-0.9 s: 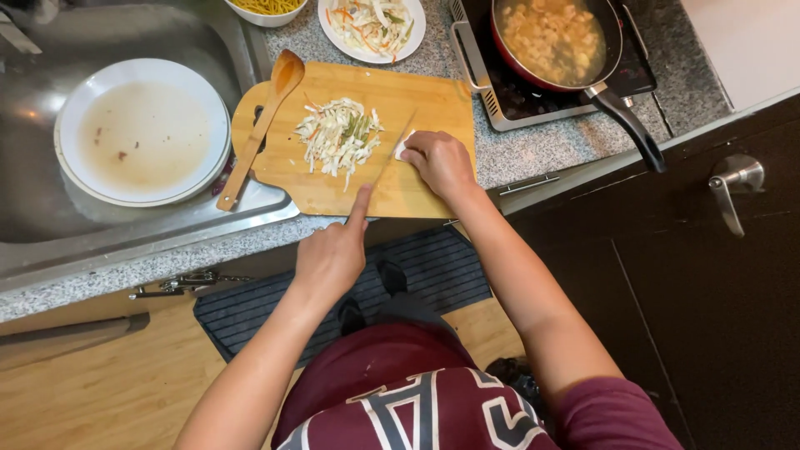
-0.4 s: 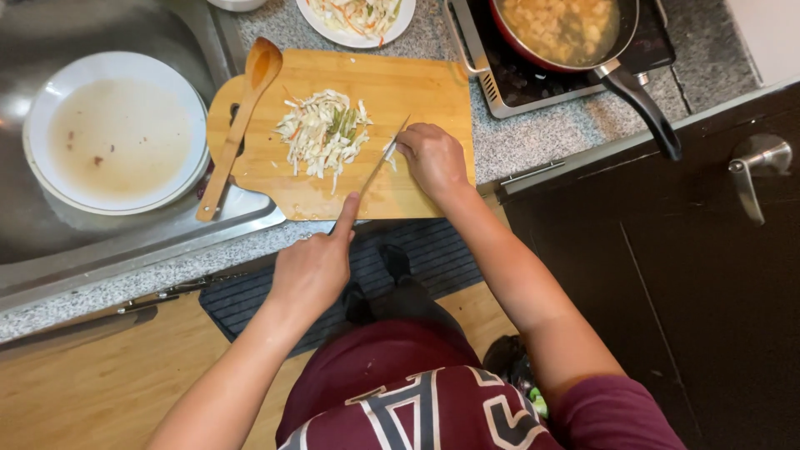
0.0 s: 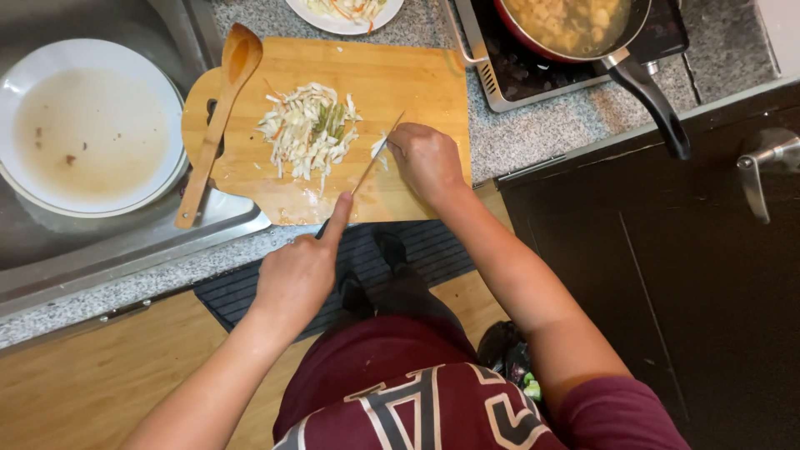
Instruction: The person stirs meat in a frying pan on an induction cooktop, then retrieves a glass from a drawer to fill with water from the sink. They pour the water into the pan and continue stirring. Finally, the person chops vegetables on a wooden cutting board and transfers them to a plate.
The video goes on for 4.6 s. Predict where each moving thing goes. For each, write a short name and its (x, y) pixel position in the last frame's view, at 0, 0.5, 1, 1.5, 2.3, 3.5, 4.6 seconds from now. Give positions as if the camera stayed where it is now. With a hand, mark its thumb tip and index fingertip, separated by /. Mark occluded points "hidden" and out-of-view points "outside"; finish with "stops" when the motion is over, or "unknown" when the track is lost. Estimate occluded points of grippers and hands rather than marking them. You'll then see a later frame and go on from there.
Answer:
kitchen knife: (368, 170) (348, 150) (368, 157) (344, 143) (344, 136) (316, 97) (368, 182)
white cabbage piece: hidden hidden hidden hidden hidden outside (394, 136)
left hand: (331, 243)/(342, 195) (326, 219)/(328, 177) (333, 212)/(343, 177) (324, 208)/(326, 166) (336, 214)/(330, 171) (327, 180)/(309, 136) (366, 255)/(349, 205)
right hand: (396, 145)/(392, 146) (401, 148)/(397, 145) (398, 137)/(397, 133) (399, 139)/(395, 134) (404, 126)/(401, 107) outside (400, 140)/(400, 136)

